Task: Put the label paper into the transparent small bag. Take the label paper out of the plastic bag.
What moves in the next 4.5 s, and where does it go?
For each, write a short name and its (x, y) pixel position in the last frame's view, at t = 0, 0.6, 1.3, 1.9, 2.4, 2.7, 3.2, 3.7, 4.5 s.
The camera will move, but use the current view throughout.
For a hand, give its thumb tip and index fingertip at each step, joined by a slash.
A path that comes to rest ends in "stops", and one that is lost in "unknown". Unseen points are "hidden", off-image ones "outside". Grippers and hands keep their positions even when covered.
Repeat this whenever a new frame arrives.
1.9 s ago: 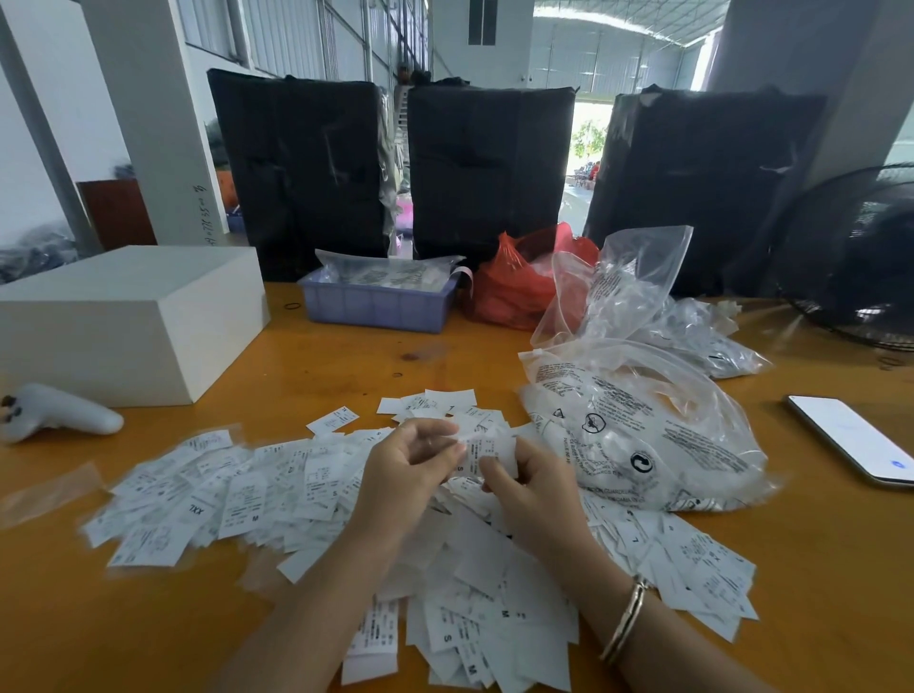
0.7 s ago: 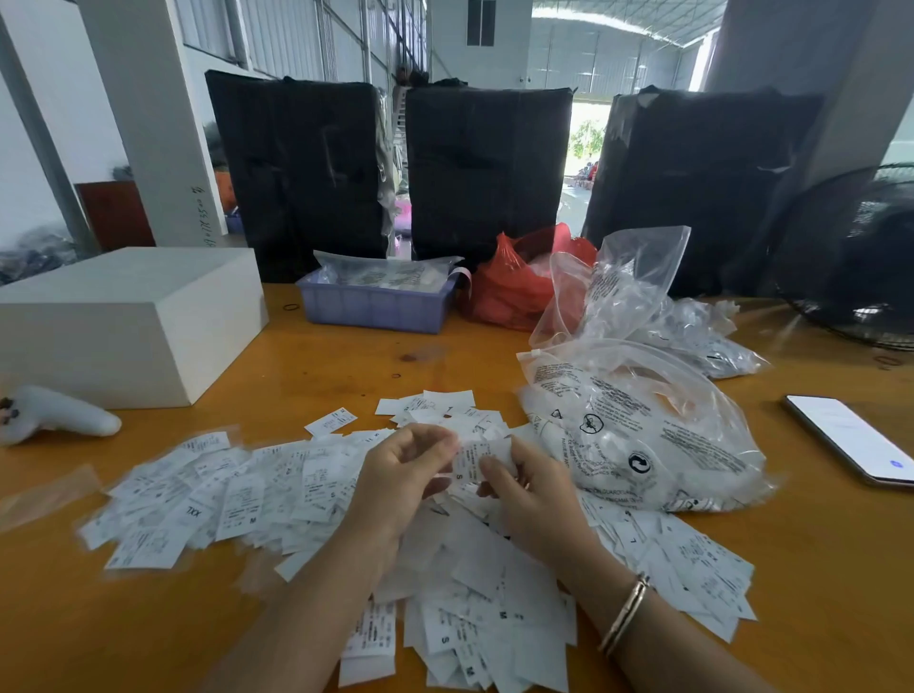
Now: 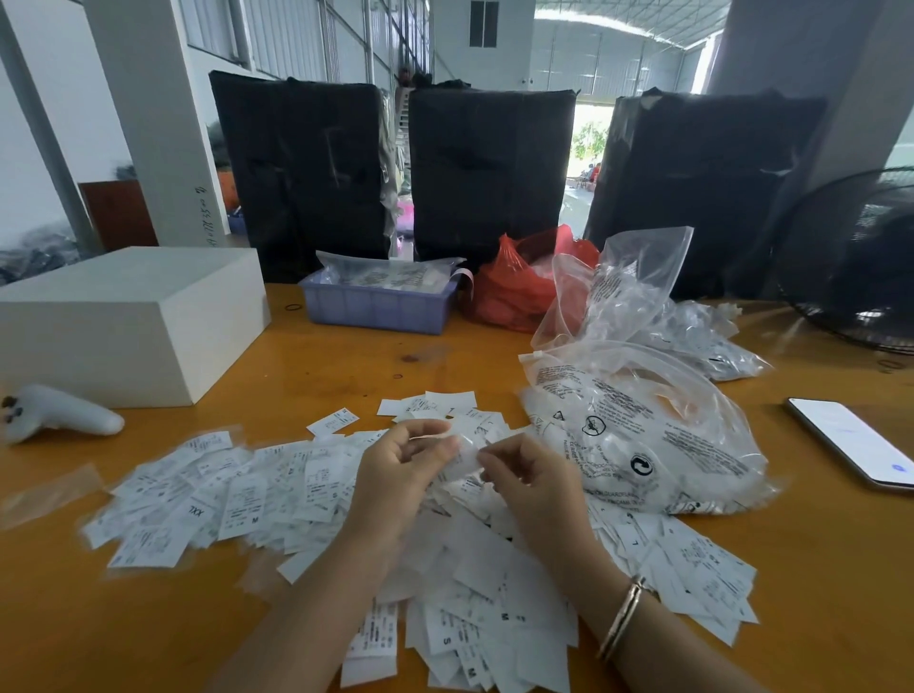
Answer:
white printed label: (457, 457) (345, 429) hidden hidden hidden hidden hidden hidden hidden
small transparent bag: (454, 457) (345, 429) hidden hidden hidden hidden hidden hidden hidden
small transparent bag: hidden hidden hidden hidden (478, 446) (455, 452) (457, 447) (449, 453) (470, 469)
white printed label: hidden hidden hidden hidden hidden hidden (526, 444) (483, 477) (487, 475)
left hand: (456, 434)/(447, 424) (375, 425)/(348, 399) (442, 468)/(455, 456) (438, 459)/(451, 452) (495, 453)/(483, 431) (450, 440)/(455, 443) (445, 421)/(464, 436) (434, 414)/(459, 423) (471, 460)/(484, 457)
right hand: (478, 456)/(479, 458) (541, 436)/(526, 428) (607, 415)/(612, 432) (621, 358)/(615, 373) (495, 446)/(490, 456) (511, 472)/(504, 458) (544, 429)/(531, 445) (445, 481)/(445, 469) (483, 454)/(476, 467)

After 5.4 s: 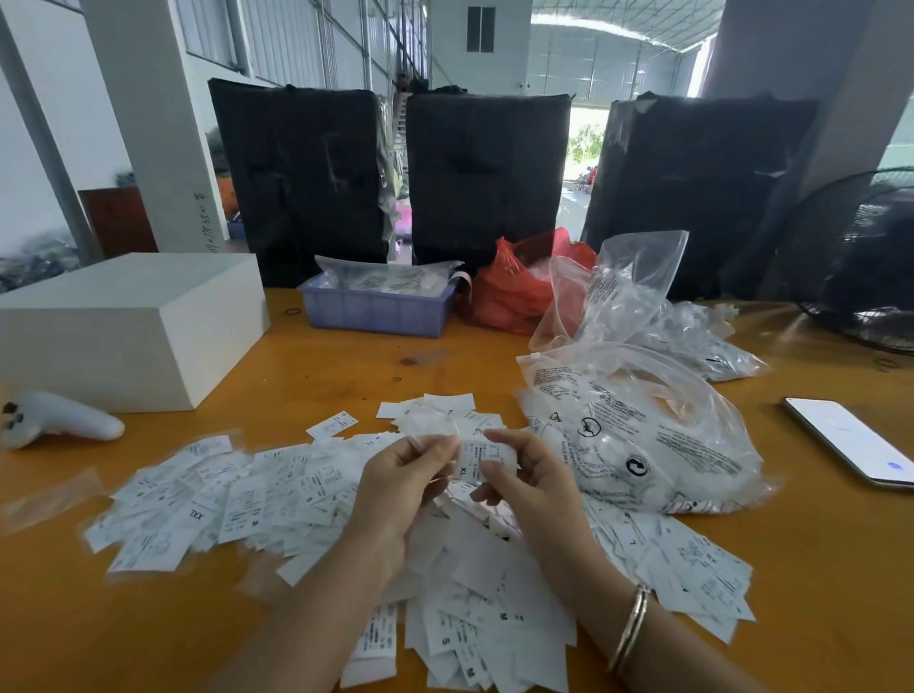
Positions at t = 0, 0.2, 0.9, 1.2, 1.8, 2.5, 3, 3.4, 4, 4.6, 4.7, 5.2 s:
small transparent bag: (433, 437) (425, 433) (447, 449) (449, 447) (458, 447) (412, 430) hidden hidden hidden hidden hidden hidden
white printed label: (484, 460) (489, 474) (500, 455) (503, 449) (471, 448) (412, 430) hidden hidden hidden hidden hidden hidden
small transparent bag: hidden hidden hidden hidden hidden hidden hidden hidden hidden (469, 448) (470, 468) (472, 486)
left hand: (453, 438)/(456, 445) (442, 434)/(446, 437) (472, 453)/(471, 446) (473, 452)/(475, 444) (475, 448)/(474, 440) (467, 442)/(455, 441) (366, 413)/(403, 431) (459, 463)/(479, 467) (472, 479)/(492, 488) (451, 412)/(463, 423) (478, 431)/(465, 421) (491, 457)/(489, 468)
right hand: (479, 463)/(481, 436) (482, 475)/(478, 449) (489, 454)/(493, 435) (495, 449)/(499, 426) (503, 450)/(504, 430) (505, 435)/(501, 415) (605, 420)/(610, 433) (605, 403)/(606, 425) (606, 409)/(611, 428) (502, 438)/(498, 451) (490, 453)/(489, 467) (487, 455)/(490, 473)

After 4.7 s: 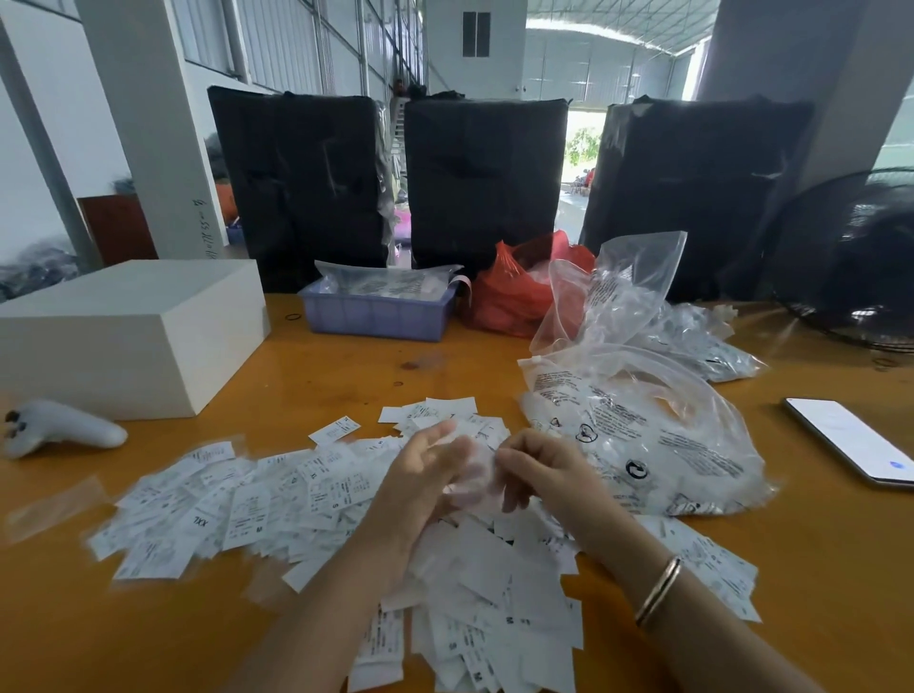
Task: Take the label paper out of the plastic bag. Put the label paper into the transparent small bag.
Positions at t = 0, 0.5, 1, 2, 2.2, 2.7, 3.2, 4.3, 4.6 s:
small transparent bag: (474, 472) (476, 490) (449, 467) (452, 460) (457, 454) (465, 476) (471, 487) (479, 490) (466, 476)
white printed label: hidden hidden hidden (514, 451) (517, 452) (516, 471) (513, 461) (506, 470) (499, 451)
left hand: (481, 434)/(468, 425) (494, 460)/(493, 471) (448, 442)/(447, 455) (440, 454)/(446, 440) (463, 452)/(458, 443) (472, 470)/(467, 466) (486, 484)/(483, 473) (495, 485)/(497, 484) (475, 461)/(479, 462)
right hand: (493, 457)/(492, 470) (490, 458)/(494, 476) (504, 487)/(506, 476) (500, 459)/(511, 464) (505, 418)/(516, 431) (503, 432)/(513, 401) (499, 442)/(509, 409) (487, 454)/(490, 420) (503, 447)/(490, 430)

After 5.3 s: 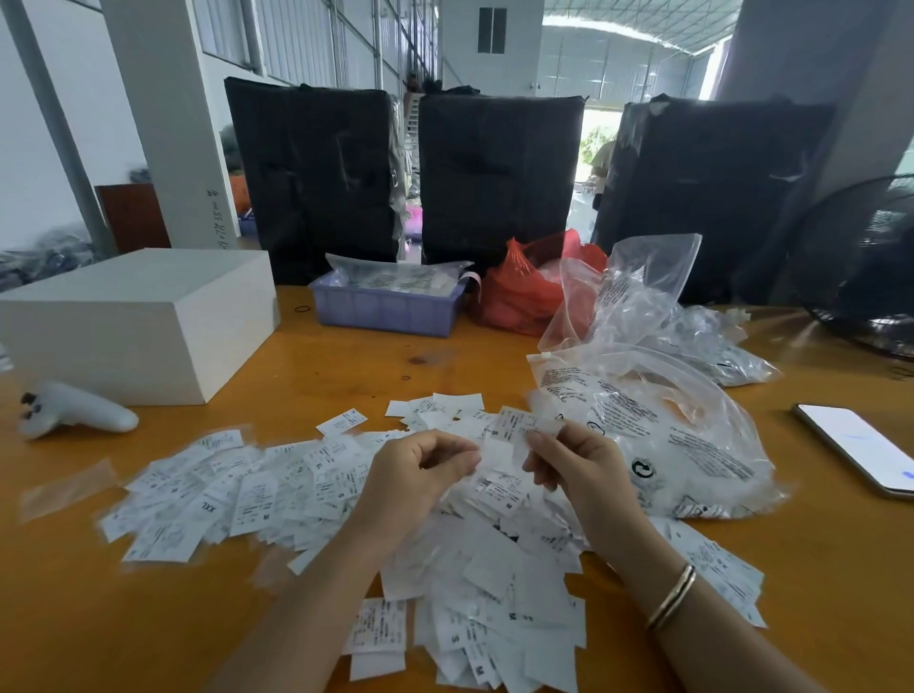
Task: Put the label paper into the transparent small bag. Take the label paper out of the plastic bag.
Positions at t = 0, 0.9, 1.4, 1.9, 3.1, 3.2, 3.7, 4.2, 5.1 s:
small transparent bag: (470, 466) (472, 467) (456, 466) (412, 449) hidden hidden hidden hidden hidden
white printed label: (524, 430) (489, 457) (458, 466) (412, 449) hidden hidden hidden hidden hidden
small transparent bag: hidden hidden hidden hidden (533, 398) (495, 442) (485, 463) (468, 457) (469, 452)
left hand: (480, 454)/(478, 446) (491, 463)/(486, 448) (453, 438)/(463, 444) (399, 431)/(402, 413) (449, 427)/(459, 419) (464, 425)/(475, 415) (479, 466)/(476, 473) (456, 437)/(473, 443) (468, 449)/(469, 426)
right hand: (527, 435)/(521, 447) (498, 454)/(503, 442) (471, 479)/(453, 439) (630, 379)/(614, 370) (556, 385)/(552, 385) (511, 434)/(507, 433) (507, 448)/(503, 435) (491, 491)/(509, 463) (549, 426)/(554, 433)

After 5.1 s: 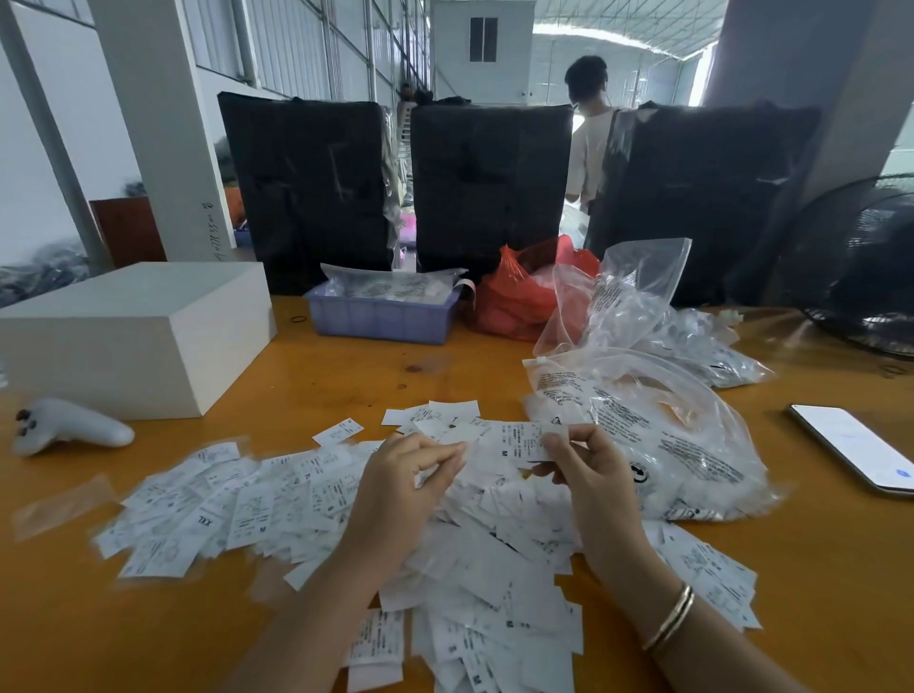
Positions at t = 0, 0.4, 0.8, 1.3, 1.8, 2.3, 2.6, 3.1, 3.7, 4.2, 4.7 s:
small transparent bag: (464, 460) (462, 462) (463, 460) (466, 460) (458, 463) (470, 468) (463, 467) (396, 458) hidden hidden hidden
white printed label: (533, 442) (506, 461) (536, 441) (527, 436) (500, 460) (490, 459) (464, 467) (396, 458) hidden hidden hidden
small transparent bag: hidden hidden hidden hidden hidden hidden hidden hidden hidden (566, 384) (454, 470)
left hand: (462, 457)/(463, 434) (470, 457)/(473, 438) (463, 453)/(469, 437) (469, 458)/(472, 438) (464, 454)/(472, 441) (475, 468)/(479, 452) (461, 451)/(464, 440) (400, 448)/(397, 431) (408, 449)/(413, 443) (421, 440)/(428, 435) (489, 488)/(484, 437)
right hand: (543, 433)/(548, 439) (525, 447)/(529, 452) (552, 431)/(555, 433) (552, 429)/(557, 435) (524, 448)/(528, 456) (504, 460)/(507, 434) (475, 478)/(461, 443) (619, 386)/(600, 375) (603, 420)/(604, 429) (569, 382)/(568, 387) (461, 473)/(459, 460)

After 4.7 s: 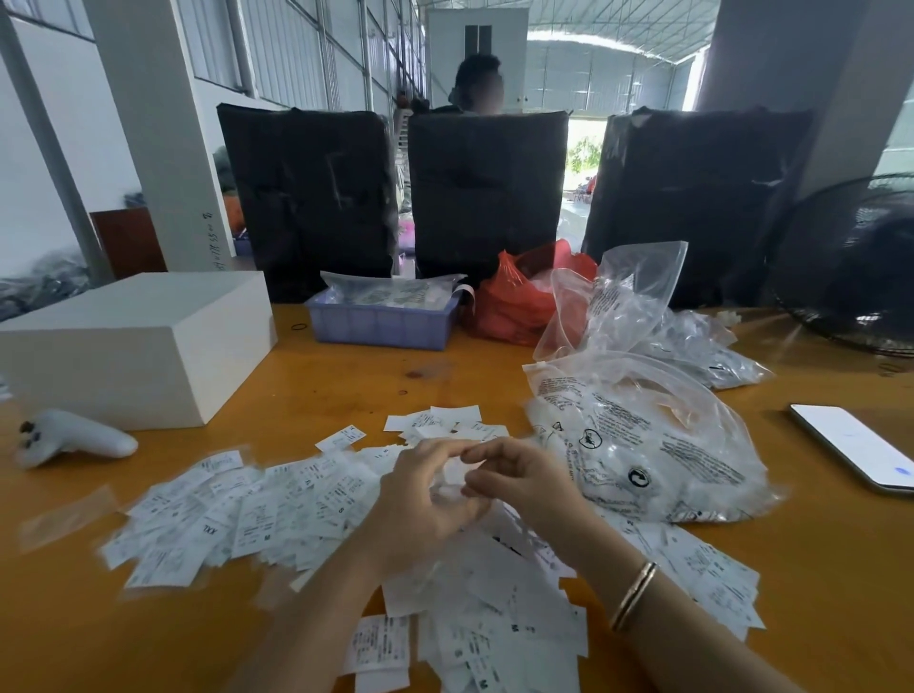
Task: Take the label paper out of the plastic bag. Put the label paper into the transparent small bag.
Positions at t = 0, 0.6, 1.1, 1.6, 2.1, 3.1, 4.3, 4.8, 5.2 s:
small transparent bag: (457, 474) (440, 456) (446, 456) (458, 463) (462, 458) (462, 464) (458, 455) (454, 455) (446, 455)
white printed XL label: hidden hidden (504, 436) (525, 445) (530, 437) (494, 460) (512, 444) (491, 454) (495, 459)
left hand: (492, 492)/(486, 441) (444, 455)/(437, 438) (453, 460)/(448, 437) (469, 473)/(466, 448) (471, 468)/(462, 438) (475, 467)/(468, 444) (464, 472)/(460, 438) (462, 468)/(459, 436) (456, 464)/(452, 433)
right hand: (464, 477)/(461, 464) (500, 464)/(484, 450) (514, 455)/(526, 449) (524, 435)/(522, 443) (501, 456)/(504, 443) (474, 465)/(477, 470) (526, 436)/(528, 438) (509, 449)/(511, 448) (507, 457)/(510, 452)

